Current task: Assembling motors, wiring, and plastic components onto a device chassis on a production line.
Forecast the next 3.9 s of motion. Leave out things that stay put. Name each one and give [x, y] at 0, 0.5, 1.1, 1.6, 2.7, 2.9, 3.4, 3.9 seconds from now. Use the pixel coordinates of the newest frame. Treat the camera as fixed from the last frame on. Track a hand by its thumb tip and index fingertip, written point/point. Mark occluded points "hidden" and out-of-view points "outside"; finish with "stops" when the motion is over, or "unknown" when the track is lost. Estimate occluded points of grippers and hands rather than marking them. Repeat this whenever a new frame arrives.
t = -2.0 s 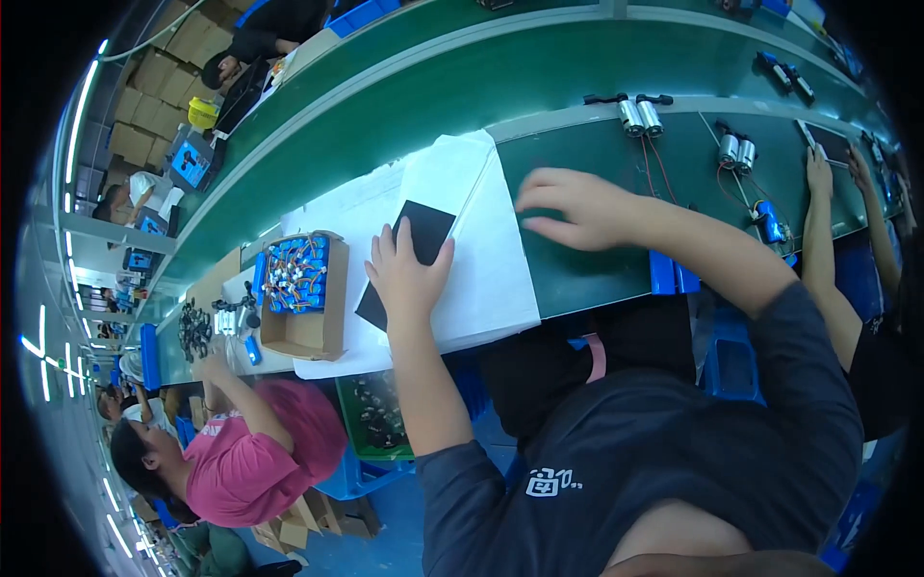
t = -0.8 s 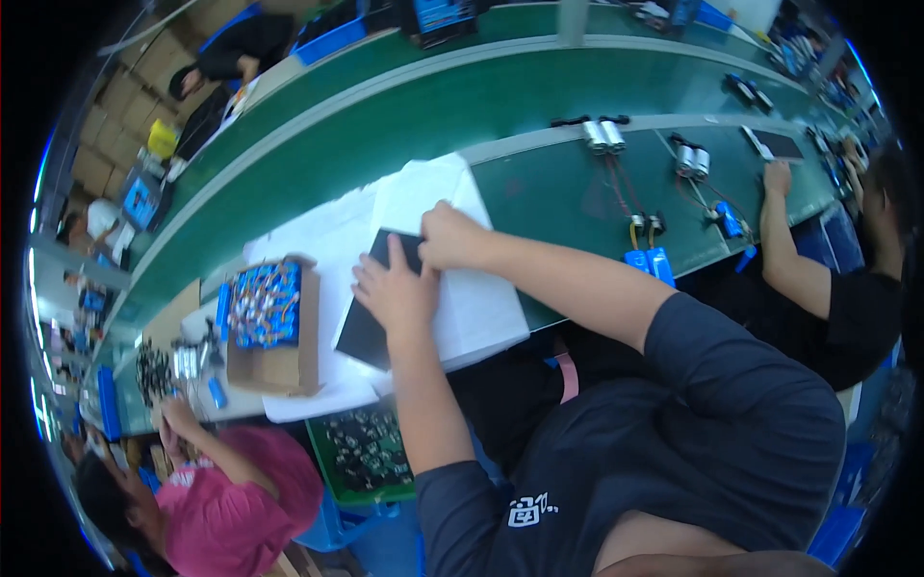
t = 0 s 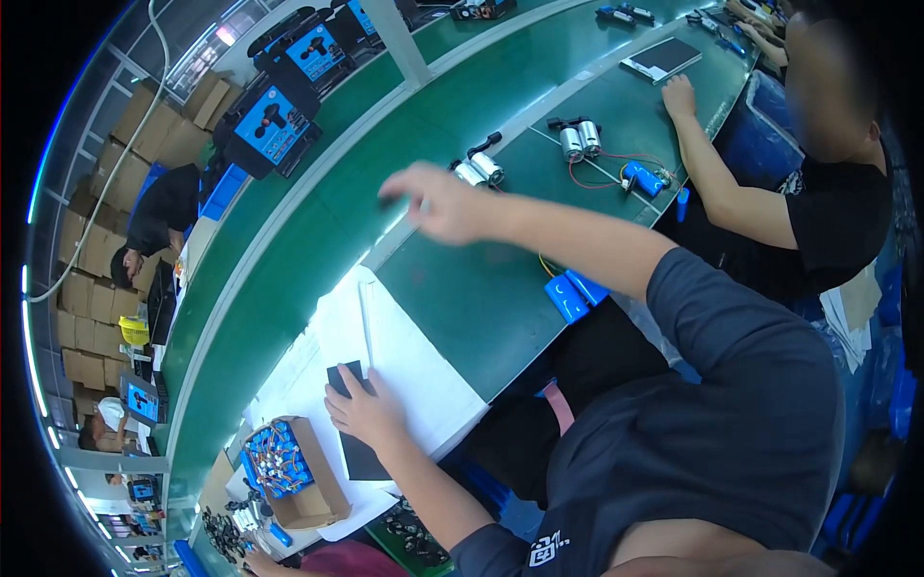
small black foam strip: [387, 201] [428, 164] [467, 133] [462, 116] hidden hidden hidden [486, 205]
silver motor with black crank: [469, 175] [469, 175] [463, 170] [451, 174] [430, 203] [407, 221] [398, 261] [390, 262]
left hand: [370, 376]/[341, 370] [382, 325]/[356, 309] [436, 159]/[422, 186] [436, 161]/[445, 169] [404, 200]/[410, 201] [374, 215]/[386, 215] [364, 261]/[380, 246] [360, 255]/[369, 248]
right hand: [415, 214]/[389, 194] [470, 171]/[461, 136] [466, 174]/[462, 133] [465, 162]/[460, 124] [462, 179]/[450, 139] [464, 178]/[452, 136] [465, 176]/[452, 138] [520, 280]/[495, 226]

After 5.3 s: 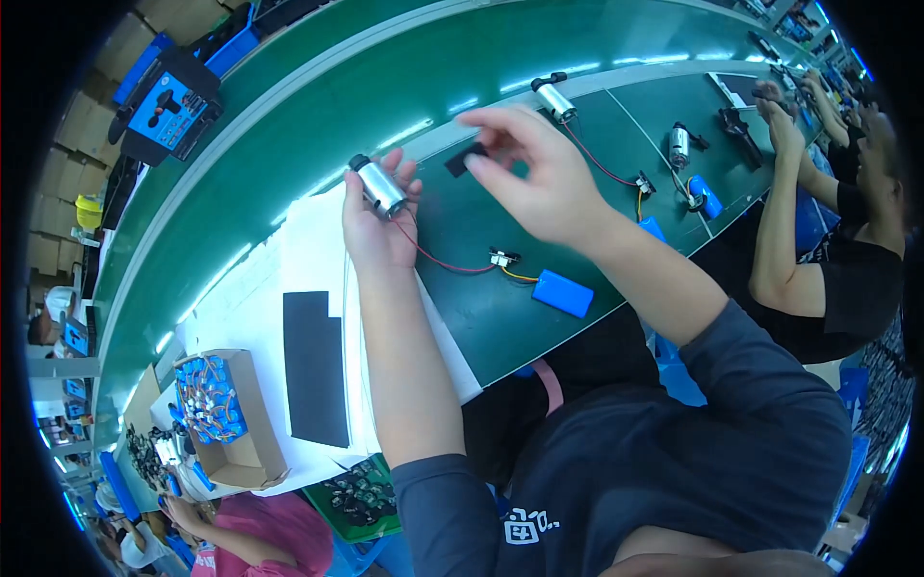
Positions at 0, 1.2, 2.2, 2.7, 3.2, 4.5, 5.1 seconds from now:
small black foam strip: [463, 160] [456, 162] [466, 157] [439, 173] [446, 165] hidden hidden
silver motor with black crank: [380, 188] [450, 170] [455, 176] [427, 172] [445, 170] [438, 180] hidden
left hand: [345, 173]/[371, 160] [418, 153]/[454, 149] [436, 157]/[450, 158] [418, 157]/[430, 150] [443, 157]/[447, 151] [436, 146]/[415, 140] [460, 133]/[424, 130]
right hand: [478, 179]/[466, 121] [464, 164]/[466, 166] [468, 165]/[463, 158] [463, 179]/[441, 159] [473, 171]/[458, 161] [763, 473]/[755, 495] [582, 562]/[593, 562]

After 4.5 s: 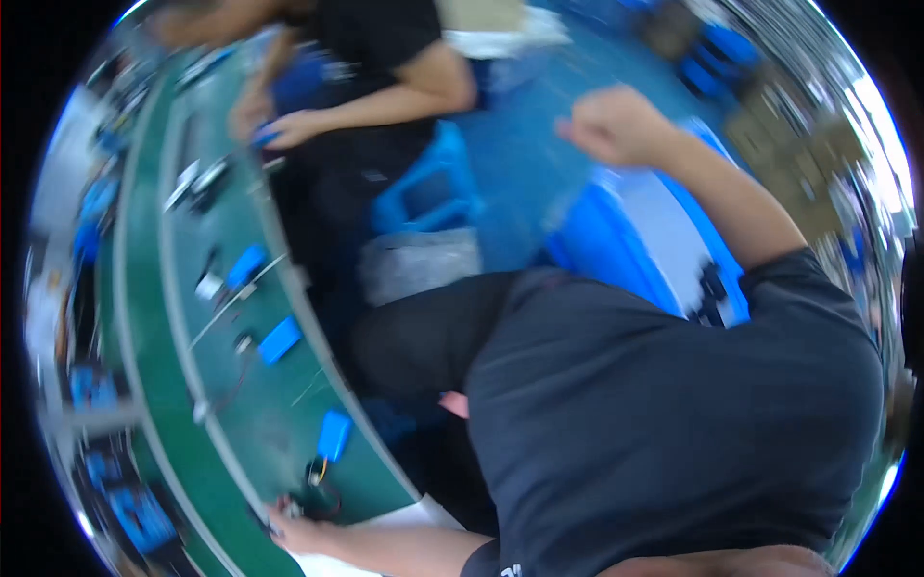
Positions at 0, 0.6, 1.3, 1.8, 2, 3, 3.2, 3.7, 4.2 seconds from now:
silver motor with black crank: [289, 509] hidden hidden [280, 508] [292, 494] [295, 493] [291, 495] [281, 492] [229, 459]
black plastic chassis shell: hidden hidden hidden hidden [666, 139] [295, 539] [298, 538] [292, 525] [265, 496]
left hand: [267, 502]/[267, 510] [251, 502]/[256, 514] [257, 518]/[263, 529] [253, 505]/[256, 517] [264, 489]/[265, 496] [287, 563]/[273, 533] [291, 556]/[286, 530] [278, 542]/[274, 517] [263, 473]/[270, 470]
right hand: [567, 141]/[601, 144] [690, 297]/[692, 280] [398, 348]/[402, 332] [652, 181]/[639, 178] [502, 142]/[495, 147] [269, 501]/[262, 473] [308, 500]/[293, 473] [295, 500]/[298, 473] [225, 461]/[247, 459]

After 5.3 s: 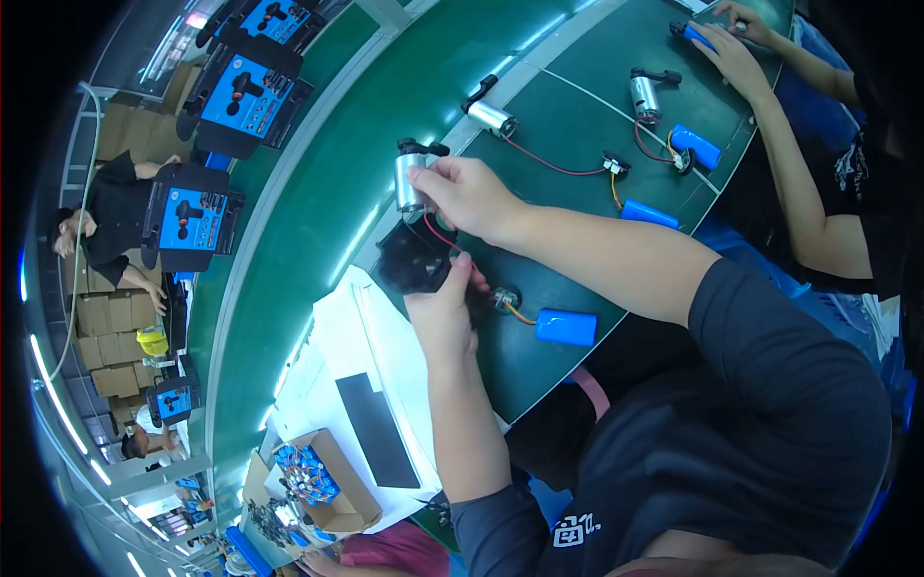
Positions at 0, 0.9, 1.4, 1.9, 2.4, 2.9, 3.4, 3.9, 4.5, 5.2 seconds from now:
silver motor with black crank: [411, 183] [432, 236] [436, 225] [439, 202] [453, 194] [454, 176] [464, 146] [479, 130] [489, 149] [515, 126]
black plastic chassis shell: [414, 260] [402, 231] [405, 212] [391, 206] [407, 182] [420, 164] [433, 147] [450, 127] [444, 104] [478, 79]
left hand: [462, 251]/[450, 249] [380, 235]/[406, 210] [388, 217]/[416, 195] [370, 212]/[393, 172] [392, 186]/[409, 158] [402, 155]/[430, 137] [420, 141]/[458, 127] [439, 121]/[476, 107] [453, 97]/[476, 79] [510, 65]/[492, 68]
right hand: [406, 172]/[415, 193] [431, 246]/[453, 228] [440, 228]/[466, 213] [447, 210]/[468, 185] [457, 199]/[473, 176] [457, 171]/[487, 158] [479, 139]/[507, 137] [503, 116]/[524, 118] [525, 111]/[535, 132] [543, 104]/[562, 110]

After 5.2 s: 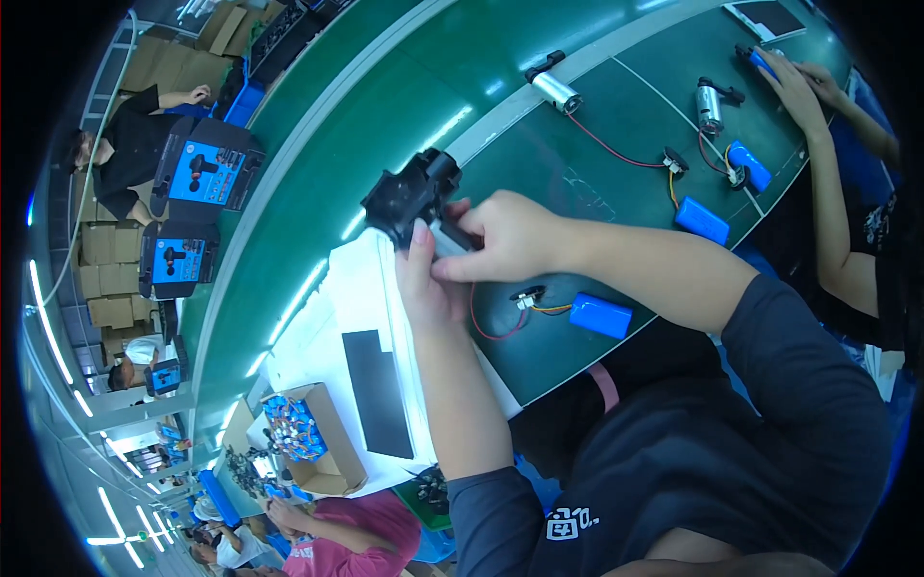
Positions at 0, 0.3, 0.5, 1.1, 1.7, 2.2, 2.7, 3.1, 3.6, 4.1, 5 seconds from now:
silver motor with black crank: [448, 242] [480, 218] [506, 228] [533, 220] stops
blue battery pack: [601, 314] [601, 314] [601, 314] [648, 231] [550, 181] [514, 170] [492, 184] [490, 174] [500, 163] hidden hidden
round black switch board with wires: [527, 297] [527, 297] [527, 297] [503, 257] [476, 214] [453, 208] [462, 207] [463, 187] [483, 177] [482, 189] hidden
black plastic chassis shell: [413, 198] [440, 179] [469, 180] [507, 209] stops
left hand: [422, 231]/[421, 199] [464, 198]/[416, 189] [495, 195]/[445, 190] [485, 163]/[501, 164] [451, 183]/[480, 199] [437, 188]/[459, 189] [448, 186]/[461, 192] [448, 183]/[458, 178] [477, 183]/[466, 164] [449, 181]/[453, 173] [440, 184]/[450, 175]
right hand: [446, 279]/[483, 256] [476, 259]/[527, 226] [554, 297]/[568, 236] [606, 245]/[591, 219] [520, 166]/[512, 185] [514, 183]/[494, 167] [508, 179]/[486, 173] [508, 176]/[485, 167] [503, 184]/[478, 163] [499, 193]/[480, 179] [484, 187]/[470, 182]

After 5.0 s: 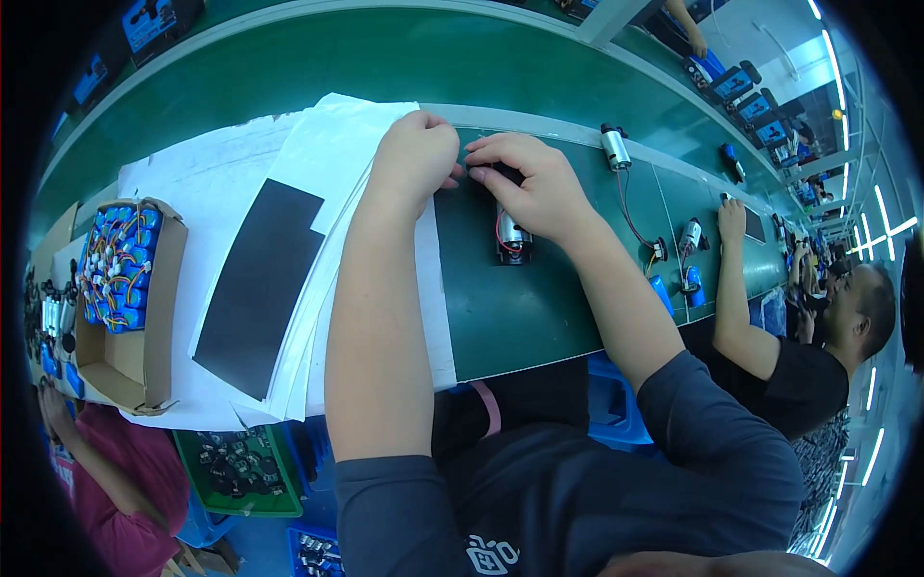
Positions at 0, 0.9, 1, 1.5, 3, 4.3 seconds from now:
silver motor with black crank: [513, 231] [513, 231] [513, 231] [525, 272] [542, 266] [548, 266]
blue battery pack: hidden [484, 162] [483, 163] hidden [507, 217] [512, 222]
round black switch board with wires: hidden [453, 175] [446, 174] [461, 230] [477, 248] hidden
black plastic chassis shell: [513, 255] [513, 255] [513, 255] [531, 279] [517, 229] [524, 235]
left hand: [441, 136]/[452, 135] [456, 170]/[448, 160] [447, 168]/[439, 160] [471, 249]/[447, 214] [487, 260]/[465, 243] [542, 309]/[535, 257]
right hand: [485, 172]/[475, 157] [511, 149]/[510, 137] [499, 162]/[498, 154] [486, 223]/[466, 223] [552, 283]/[569, 262] [568, 272]/[568, 258]

